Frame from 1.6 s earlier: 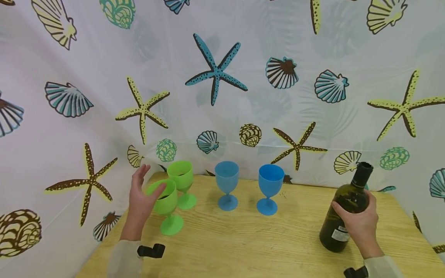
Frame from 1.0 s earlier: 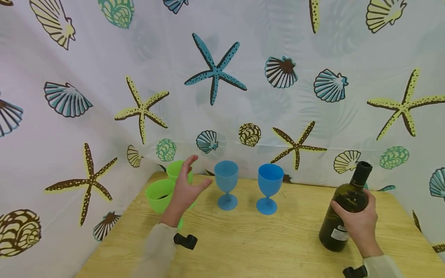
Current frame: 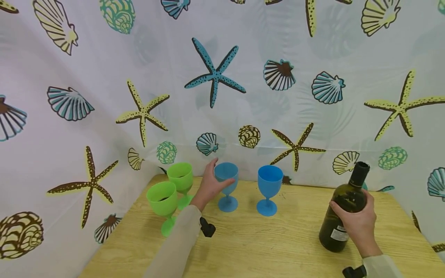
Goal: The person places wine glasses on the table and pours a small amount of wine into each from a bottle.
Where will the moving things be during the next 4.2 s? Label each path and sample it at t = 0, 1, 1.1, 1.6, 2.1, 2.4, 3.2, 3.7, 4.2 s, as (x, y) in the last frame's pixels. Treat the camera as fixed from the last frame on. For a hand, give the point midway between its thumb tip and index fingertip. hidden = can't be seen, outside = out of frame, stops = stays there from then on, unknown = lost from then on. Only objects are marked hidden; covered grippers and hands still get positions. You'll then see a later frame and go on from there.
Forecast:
light blue plastic goblet: (227, 184) (227, 184) (227, 184) (227, 188) (230, 193) (234, 197) (248, 207) (256, 210) (262, 212)
left hand: (214, 165) (214, 166) (214, 167) (214, 170) (217, 175) (220, 178) (233, 187) (241, 190) (245, 191)

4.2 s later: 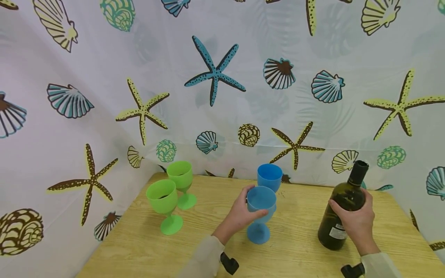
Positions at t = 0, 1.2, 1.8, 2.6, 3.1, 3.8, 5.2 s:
dark green wine bottle: hidden (331, 213) (322, 215) (330, 215) (331, 211) (335, 207) (336, 200)

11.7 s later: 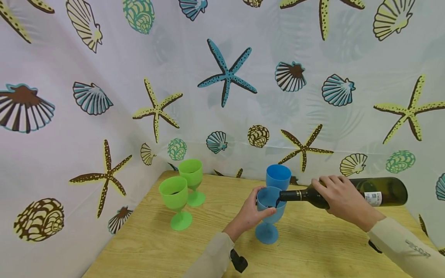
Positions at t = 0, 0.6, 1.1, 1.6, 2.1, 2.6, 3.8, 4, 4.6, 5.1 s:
dark green wine bottle: hidden hidden (345, 193) (345, 193) (345, 193) (345, 193) (341, 210) (339, 212) (336, 215) (344, 217)

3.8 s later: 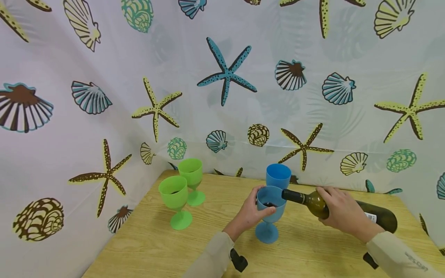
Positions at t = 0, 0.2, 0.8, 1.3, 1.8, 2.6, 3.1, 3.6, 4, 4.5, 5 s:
light blue plastic goblet: (270, 209) (270, 209) (270, 209) (270, 210) (270, 210) (270, 210) (270, 209) (269, 209) (263, 205) (253, 197) (244, 189)
right hand: (295, 198) (295, 199) (294, 201) (301, 202) (307, 196) (323, 187) stops

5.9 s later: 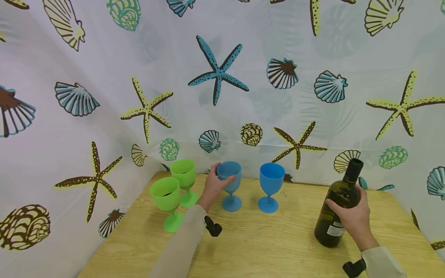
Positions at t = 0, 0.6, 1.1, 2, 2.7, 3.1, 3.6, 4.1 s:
left hand: (216, 166) (214, 164) (213, 164) (214, 157) (234, 158) (247, 164) (254, 167) (253, 166)

